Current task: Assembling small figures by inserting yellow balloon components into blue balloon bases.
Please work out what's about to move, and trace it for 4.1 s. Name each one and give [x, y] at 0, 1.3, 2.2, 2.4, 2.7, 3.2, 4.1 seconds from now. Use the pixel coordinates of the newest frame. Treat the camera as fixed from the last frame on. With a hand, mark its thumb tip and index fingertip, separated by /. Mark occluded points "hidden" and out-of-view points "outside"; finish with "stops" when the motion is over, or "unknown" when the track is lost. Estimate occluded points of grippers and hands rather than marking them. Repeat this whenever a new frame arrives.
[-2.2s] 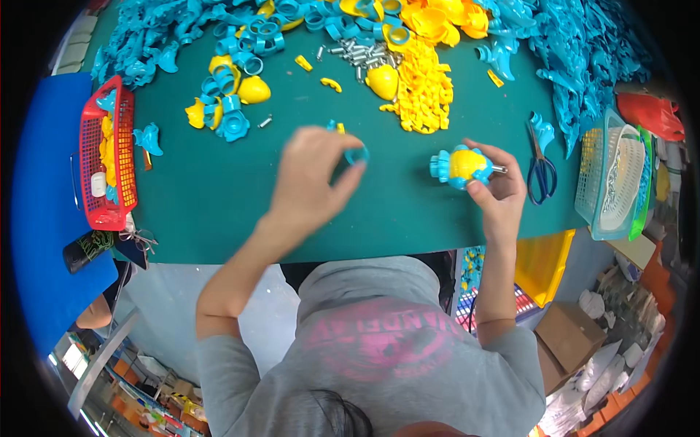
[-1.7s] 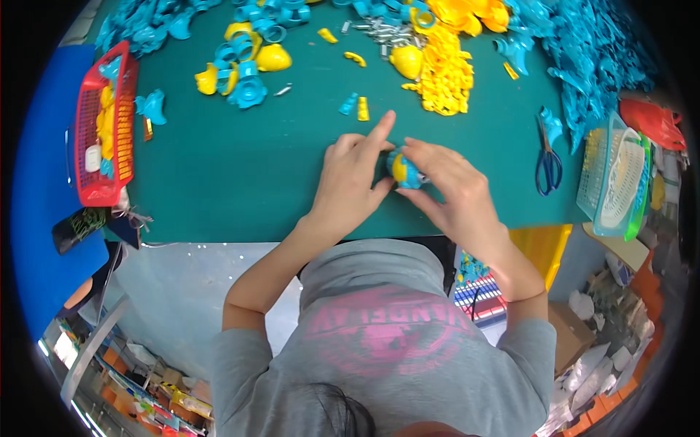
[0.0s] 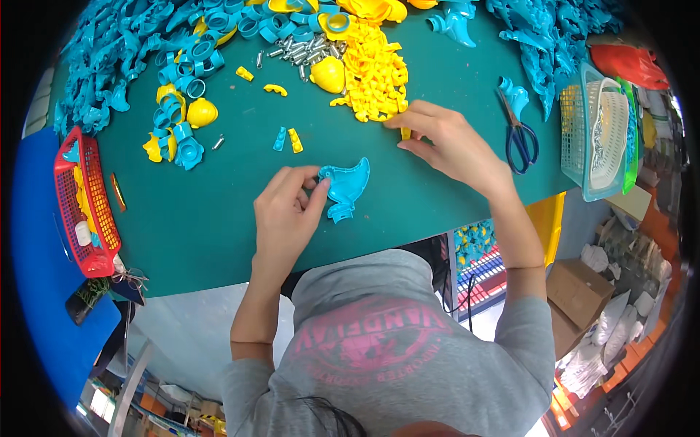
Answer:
blue figure half shell: [347, 187] [347, 185] [340, 160] [344, 161] [343, 157] [342, 157] [303, 180]
small yellow ridged strip: [405, 132] [341, 159] [354, 150] [362, 160] [364, 162] [361, 163] [308, 167]
yellow domed belly piece: hidden hidden [387, 92] [354, 136] [332, 138] [331, 136] [278, 172]
left hand: [323, 186]/[318, 169] [329, 174]/[324, 161] [319, 184]/[309, 168] [314, 161]/[306, 152] [313, 151]/[307, 147] [309, 146]/[306, 142] [268, 180]/[280, 146]
right hand: [405, 146]/[399, 128] [368, 172]/[353, 161] [398, 82]/[398, 70] [371, 131]/[370, 120] [352, 132]/[344, 126] [356, 134]/[349, 130] [307, 135]/[293, 113]

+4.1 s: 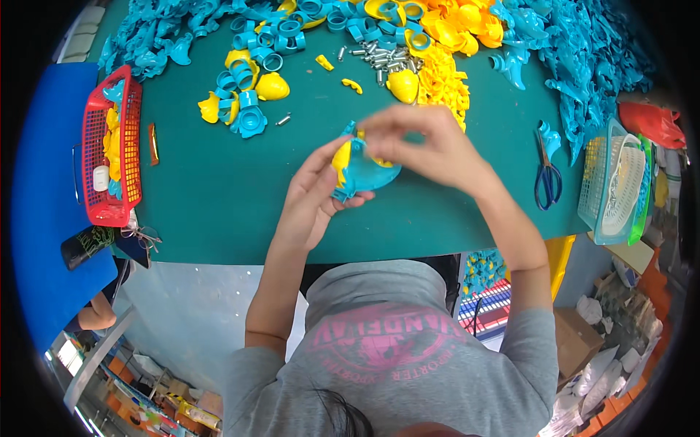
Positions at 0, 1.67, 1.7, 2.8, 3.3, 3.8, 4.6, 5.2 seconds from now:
blue figure half shell: [364, 174] [403, 192] [401, 191] [408, 167] [396, 192] [399, 194] [402, 198] [393, 187]
small yellow ridged strip: [382, 161] [418, 182] [416, 181] [412, 143] hidden hidden [416, 182] hidden
yellow domed belly piece: [341, 161] [384, 172] [383, 171] [389, 167] [409, 193] [415, 189] [383, 188] [379, 179]
metal pin: hidden [411, 158] [410, 158] [395, 130] [417, 150] [417, 146] [401, 182] [414, 180]
blue figure half shell: [510, 66] [510, 66] [510, 66] [495, 146] [441, 202] [436, 197] [415, 177] [397, 171]
left hand: [333, 166]/[345, 137] [374, 184]/[388, 154] [374, 182]/[389, 153] [387, 208]/[368, 136] [404, 235]/[397, 161] [411, 232]/[396, 154] [403, 215]/[398, 164] [378, 185]/[376, 157]
right hand: [378, 133]/[369, 110] [427, 162]/[423, 152] [426, 163]/[423, 153] [480, 175]/[497, 114] [422, 253]/[438, 172] [420, 239]/[431, 171] [400, 220]/[413, 168] [384, 207]/[385, 149]

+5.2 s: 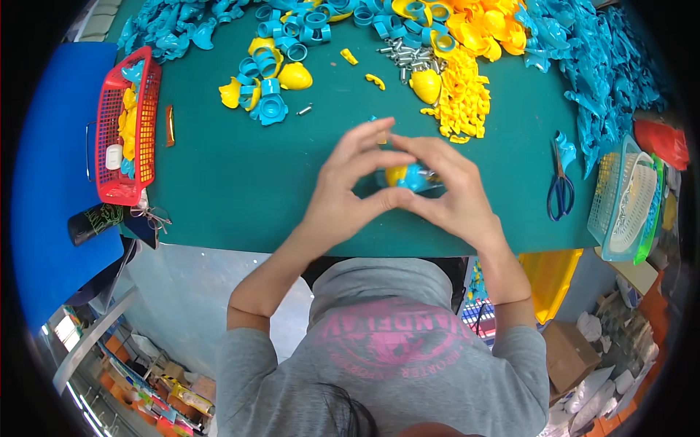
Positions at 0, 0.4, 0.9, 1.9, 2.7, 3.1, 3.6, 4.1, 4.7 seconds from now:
blue figure half shell: [409, 182] [469, 169] [499, 178] [444, 201] hidden hidden hidden hidden hidden
yellow domed belly piece: [396, 174] [472, 155] [503, 167] [438, 189] hidden hidden hidden hidden hidden
metal pin: [431, 177] [503, 163] [530, 179] [459, 201] hidden hidden hidden hidden hidden
blue figure half shell: [415, 167] [477, 143] [516, 158] [448, 184] hidden hidden hidden hidden hidden
blue plastic ring: hidden hidden [341, 24] [428, 185] hidden hidden hidden hidden hidden
small yellow ridged strip: hidden hidden hidden hidden hidden hidden [493, 117] [460, 147] [424, 164]
left hand: [395, 180]/[395, 151] [318, 52]/[307, 46] [351, 36]/[345, 30] [425, 200]/[443, 144] [265, 1]/outside [246, 19]/[244, 19] [395, 204]/[406, 194] [401, 210]/[415, 200] [409, 209]/[417, 200]
right hand: [399, 202]/[404, 144] [461, 176]/[476, 137] [492, 182]/[508, 149] [437, 212]/[448, 170] [499, 261]/[508, 258] [569, 188]/[569, 181] [498, 124]/[502, 122] [461, 159]/[470, 142] [437, 178]/[438, 170]

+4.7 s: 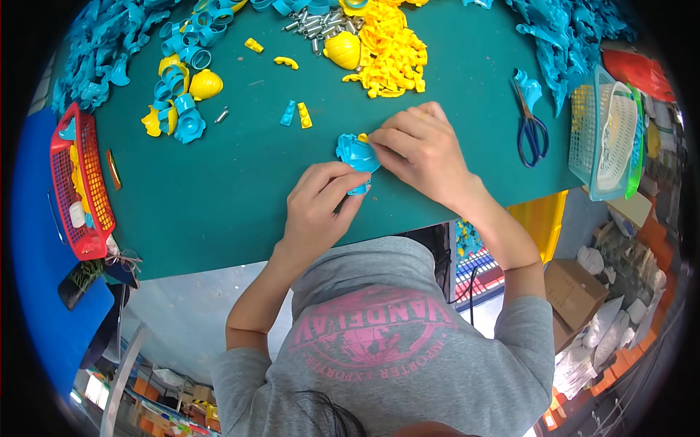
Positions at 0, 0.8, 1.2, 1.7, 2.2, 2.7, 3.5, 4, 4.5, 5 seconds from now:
blue figure half shell: [357, 157] [358, 168] [360, 167] [363, 167] [361, 170] [359, 174] [304, 157] [338, 129] [353, 146] [368, 169]
small yellow ridged strip: [363, 138] [380, 166] [380, 171] [382, 169] [381, 175] [381, 180] [317, 137] [340, 113] [371, 131] [389, 153]
yellow domed belly piece: hidden hidden outside [395, 62] [352, 147] [350, 152] [276, 151] [312, 124] [330, 127] [343, 150]
metal pin: hidden hidden hidden hidden hidden hidden [321, 51] [347, 103] [352, 111] [364, 131]
left hand: [358, 191]/[364, 179] [324, 184]/[325, 164] [327, 169]/[323, 161] [326, 162]/[321, 157] unknown
right hand: [383, 149]/[379, 142] outside [432, 3]/outside [411, 41]/[411, 29] [375, 147]/[368, 140] [373, 151]/[369, 147] [333, 57]/[334, 48] [356, 106]/[354, 100] [361, 107]/[353, 99] [371, 135]/[364, 122]

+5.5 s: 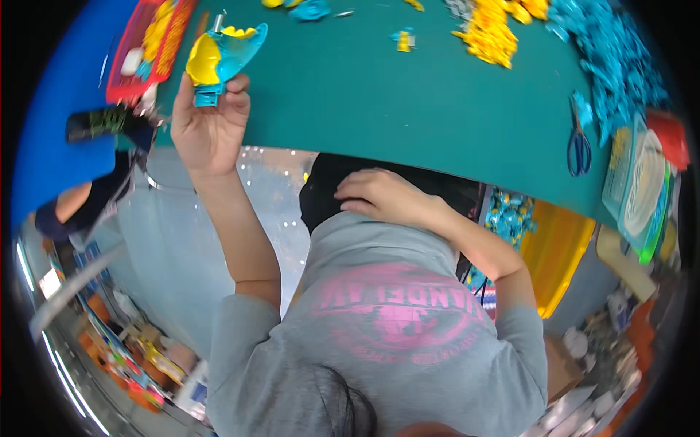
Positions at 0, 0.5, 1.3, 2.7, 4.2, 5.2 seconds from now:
blue figure half shell: [232, 57] [205, 111] [347, 77] [347, 77] [347, 77] [436, 87]
small yellow ridged strip: [240, 32] [204, 91] [355, 65] [355, 65] [355, 65] [447, 77]
yellow domed belly piece: [203, 60] [189, 113] [328, 67] [328, 67] [328, 67] [421, 64]
metal pin: [219, 22] [194, 85] [340, 51] [340, 51] [340, 51] [438, 50]
yellow domed belly piece: hidden hidden hidden [331, 177] [383, 9] [383, 9]
blue figure half shell: hidden [601, 80] [501, 117] hidden [498, 95] [487, 98]
left hand: [180, 83]/[209, 57] [177, 128]/[190, 105] [268, 118]/[260, 105] [335, 161]/[328, 169] [307, 63]/[298, 52] [398, 82]/[407, 60]
right hand: [351, 209]/[346, 198] [603, 88]/[605, 82] [526, 128]/[515, 111] [311, 163]/[267, 101] [496, 124]/[490, 108] [503, 144]/[485, 106]

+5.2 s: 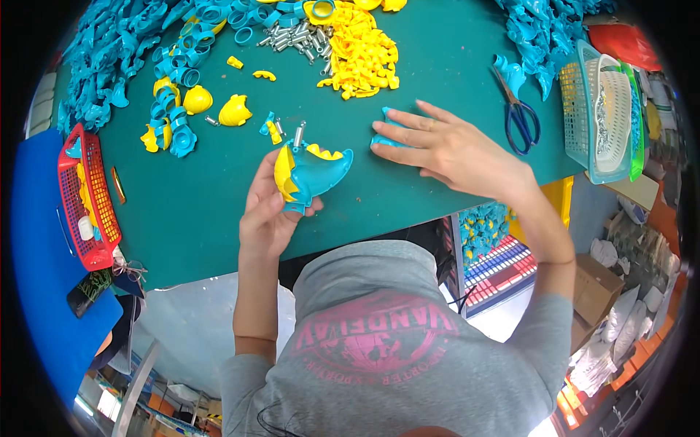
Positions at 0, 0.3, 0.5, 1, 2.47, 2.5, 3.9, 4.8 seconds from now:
blue figure half shell: [315, 176] [313, 163] [325, 148] [327, 162] [354, 174] [355, 174] [408, 123] [363, 174]
small yellow ridged strip: [324, 153] [319, 137] [324, 123] hidden [369, 159] [369, 160] hidden hidden
yellow domed belly piece: [284, 173] [283, 163] [298, 152] [339, 155] [317, 178] [318, 178] [410, 105] [349, 164]
metal pin: [299, 134] [294, 127] [297, 114] [342, 111] [345, 166] [347, 166] [451, 110] [386, 160]
blue figure half shell: [386, 131] [383, 137] [400, 140] [376, 166] [366, 157] [367, 157] [411, 96] [368, 150]
blue plastic ring: [244, 35] [244, 35] [244, 35] [244, 35] [244, 35] [244, 35] [242, 34] [336, 165]
left hand: [277, 198]/[285, 143] [282, 185]/[287, 134] [308, 187]/[290, 124] [355, 205]/[329, 133] [351, 188]/[343, 157] [352, 187]/[343, 156] [252, 46]/[243, 41] [341, 181]/[334, 154]
right hand: [423, 168]/[385, 146] [400, 167]/[364, 127] [392, 194]/[383, 112] [371, 230]/[360, 133] [358, 213]/[349, 151] [358, 213]/[349, 151] [415, 133]/[420, 89] [366, 190]/[361, 138]

